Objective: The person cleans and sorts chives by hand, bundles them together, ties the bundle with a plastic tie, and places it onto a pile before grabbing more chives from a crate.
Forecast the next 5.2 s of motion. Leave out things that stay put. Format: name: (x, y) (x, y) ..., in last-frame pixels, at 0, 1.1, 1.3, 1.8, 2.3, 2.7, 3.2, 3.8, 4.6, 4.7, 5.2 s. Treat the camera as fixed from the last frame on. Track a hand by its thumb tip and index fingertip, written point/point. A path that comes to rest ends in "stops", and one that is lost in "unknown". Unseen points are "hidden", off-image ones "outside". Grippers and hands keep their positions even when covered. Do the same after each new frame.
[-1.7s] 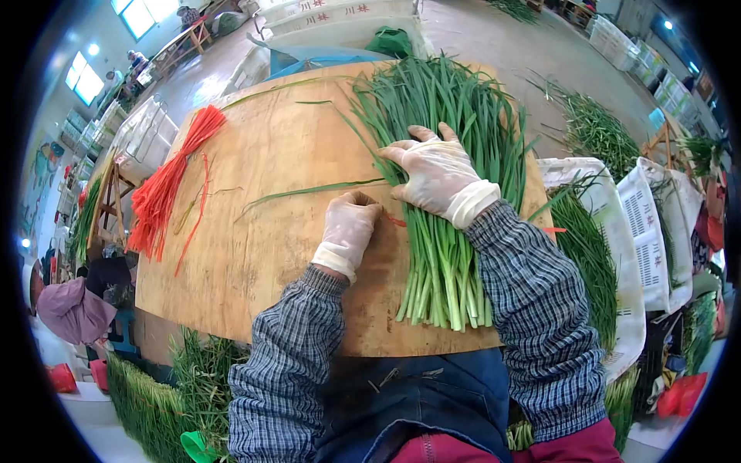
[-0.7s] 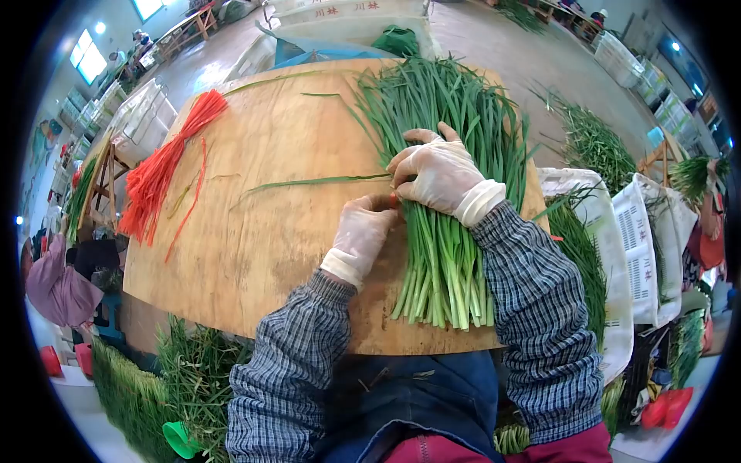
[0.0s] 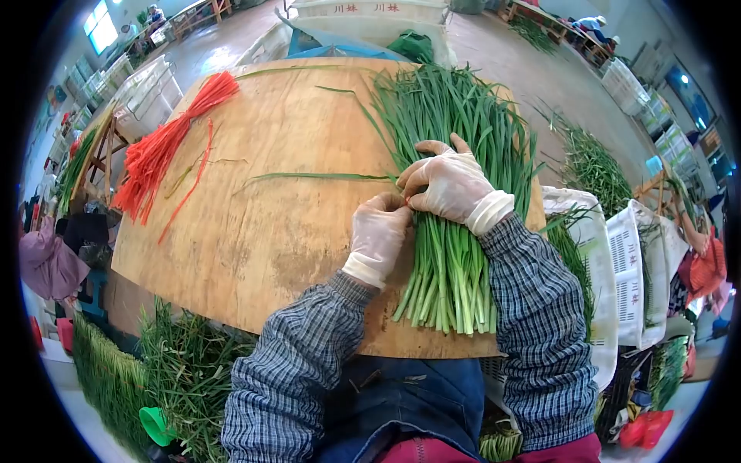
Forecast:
bundle of green chives: (449, 176) (450, 179) (452, 179) (450, 179) (456, 180) (459, 177) (460, 195) (460, 195) (460, 195) (456, 192) (428, 177)
red plastic tie: (405, 199) (410, 202) (414, 204) hidden hidden hidden (543, 254) (550, 250) (542, 207) (531, 188) (438, 192)
left hand: (408, 209)/(409, 209) (405, 208)/(405, 207) (414, 210)/(411, 208) (409, 201)/(404, 200) (415, 206)/(416, 206) (415, 208)/(414, 210) (409, 203)/(415, 203) (421, 204)/(428, 210) (404, 193)/(414, 198) (417, 187)/(424, 195) (387, 185)/(377, 187)
right hand: (416, 204)/(414, 198) (420, 201)/(415, 200) (421, 201)/(418, 200) (419, 201)/(416, 201) (416, 197)/(413, 194) (416, 180)/(413, 173) (606, 207)/(599, 212) (551, 250)/(553, 238) (545, 204)/(541, 203) (525, 199)/(524, 197) (446, 210)/(452, 215)

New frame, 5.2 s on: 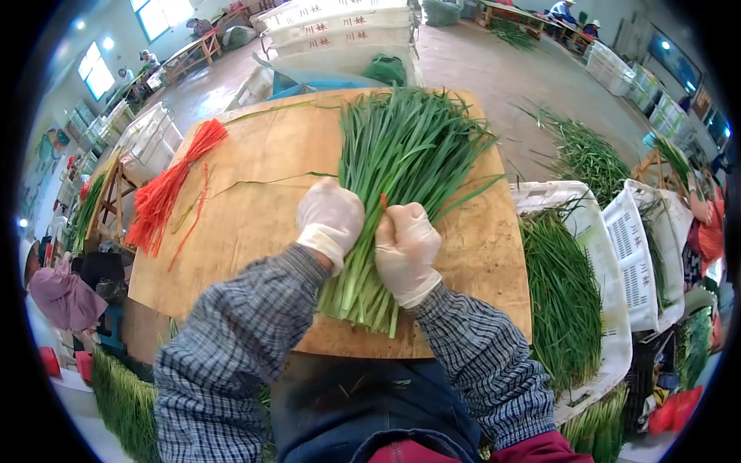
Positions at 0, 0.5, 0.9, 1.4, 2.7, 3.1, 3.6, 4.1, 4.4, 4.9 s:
bundle of green chives: (390, 191) (400, 192) (403, 198) (397, 200) (397, 195) stops
red plastic tie: (383, 201) (372, 213) (369, 223) (344, 225) (339, 234) stops
left hand: (343, 202)/(336, 205) (360, 210)/(351, 215) (365, 223)/(358, 225) (341, 232)/(342, 232) (337, 238)/(337, 235) (337, 237)/(339, 234) (331, 236)/(336, 233) (329, 235)/(334, 228) stops
right hand: (386, 216)/(390, 219) (378, 220)/(382, 221) (373, 230)/(374, 227) (350, 225)/(351, 223) (350, 237)/(353, 233) (348, 235)/(351, 233) (347, 235)/(350, 232) (347, 238)/(347, 234) stops

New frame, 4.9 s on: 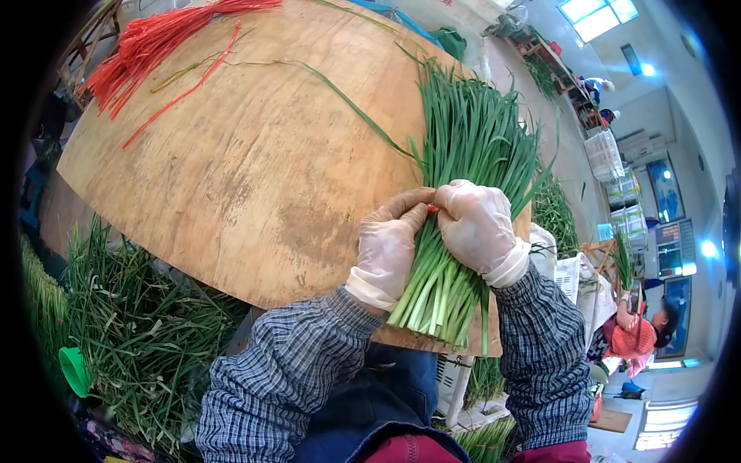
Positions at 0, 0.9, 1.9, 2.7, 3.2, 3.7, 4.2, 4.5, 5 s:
bundle of green chives: (467, 179) (464, 180) (462, 181) (463, 183) (465, 182) (475, 194) stops
red plastic tie: (432, 208) (429, 207) (429, 205) (431, 205) (438, 208) (445, 212) (452, 215) (460, 214) (456, 207)
left hand: (424, 205)/(431, 194) (425, 208)/(432, 197) (421, 201)/(433, 197) (429, 205)/(431, 206) (427, 201)/(418, 208) (437, 199)/(426, 203) (440, 202)/(431, 206) (444, 197)/(433, 206) (444, 204)/(434, 200)
right hand: (446, 214)/(438, 205) (441, 212)/(434, 206) (440, 210)/(437, 204) (441, 212)/(440, 208) (443, 214)/(445, 208) (450, 208)/(452, 158) (445, 215)/(455, 168) (483, 222)/(490, 201) (458, 217)/(465, 212)

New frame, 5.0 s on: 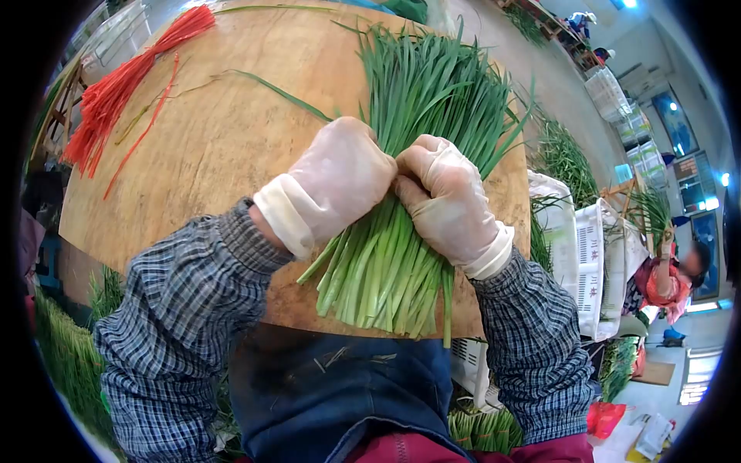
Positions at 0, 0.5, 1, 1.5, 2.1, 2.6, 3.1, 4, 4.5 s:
bundle of green chives: (415, 156) (412, 162) (417, 162) (422, 151) (444, 71) (557, 68) (564, 68) (382, 167) (397, 180)
red plastic tie: (395, 174) (401, 178) (408, 183) (409, 190) (416, 230) (441, 207) (477, 200) (460, 198) (459, 202)
left hand: (381, 173)/(372, 171) (388, 173)/(377, 165) (390, 176)/(379, 175) (359, 166)/(349, 178) (332, 176)/(326, 166) (391, 157)/(397, 133) (446, 157)/(432, 132) (435, 227)/(437, 235) (434, 230)/(439, 240)
right hand: (397, 184)/(405, 177) (382, 176)/(403, 152) (420, 185)/(424, 160) (476, 103)/(459, 123) (531, 9)/(502, 6) (645, 91)/(654, 70) (606, 15)/(593, 8) (551, 250)/(553, 228) (670, 240)/(660, 207)

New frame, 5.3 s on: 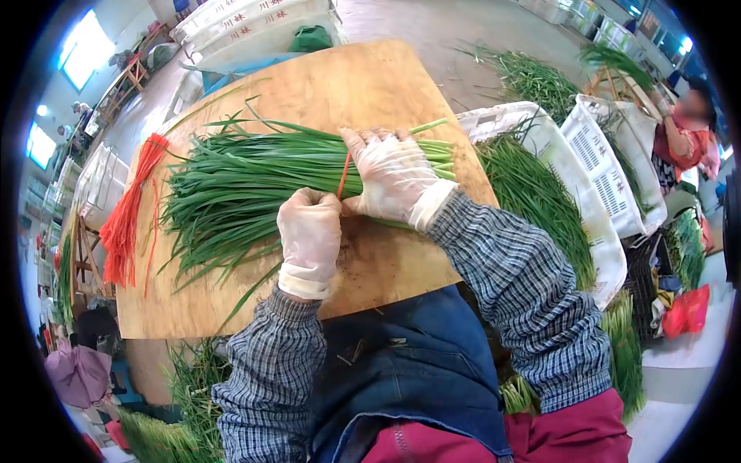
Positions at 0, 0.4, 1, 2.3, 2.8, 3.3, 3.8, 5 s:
bundle of green chives: (303, 183) (309, 183) (309, 180) (320, 164) (320, 174) (324, 179) (312, 186) (308, 181)
red plastic tie: (345, 174) (347, 170) (345, 179) (352, 173) (356, 192) (358, 191) (350, 205) (373, 201)
left hand: (328, 194)/(331, 205) (335, 194)/(336, 201) (344, 212)/(335, 201) (345, 206)/(345, 208) (336, 197)/(342, 200) (333, 211)/(336, 220) (335, 200)/(331, 215) (356, 224)/(358, 234)
right hand: (346, 200)/(353, 130) (348, 188)/(353, 139) (348, 199)/(351, 151) (363, 200)/(363, 142) (359, 219)/(368, 150) (346, 202)/(367, 166) (355, 218)/(363, 153) (381, 191)/(379, 136)

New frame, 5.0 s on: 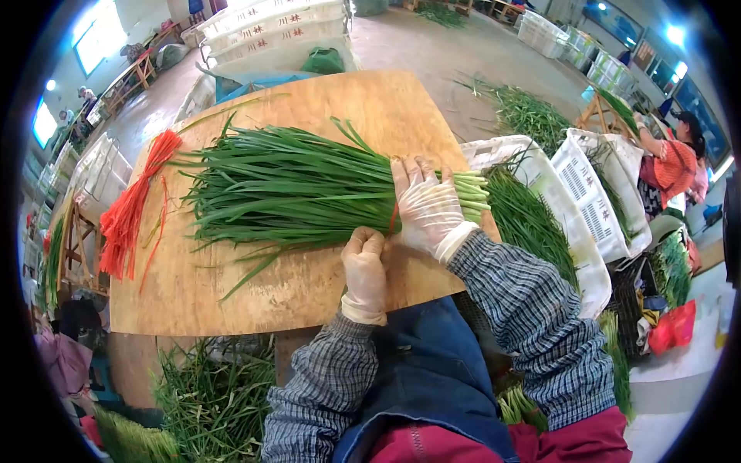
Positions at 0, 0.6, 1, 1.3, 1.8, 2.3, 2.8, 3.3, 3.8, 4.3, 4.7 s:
bundle of green chives: (336, 191) (352, 197) (350, 197) (358, 201) (370, 200) (365, 192) (357, 195) (358, 199) (357, 199) (359, 199) (367, 191)
red plastic tie: (394, 214) (409, 175) (404, 200) (401, 216) hidden hidden hidden hidden hidden hidden hidden
left hand: (377, 233)/(379, 242) (397, 203)/(400, 211) (396, 161)/(396, 169) (357, 262)/(362, 268) (422, 246)/(430, 174) (401, 234)/(416, 159) (396, 231)/(413, 167) (402, 236)/(412, 167) (397, 231)/(412, 167) (400, 230)/(411, 169) (391, 220)/(410, 158)
right hand: (398, 206)/(401, 158) (399, 214)/(397, 182) (396, 223)/(396, 183) (413, 233)/(419, 169) (538, 232)/(546, 206) (479, 220)/(488, 208) (470, 208)/(473, 206) (465, 213)/(471, 208) (455, 205)/(461, 204) (513, 272)/(517, 272) (504, 313)/(505, 308)

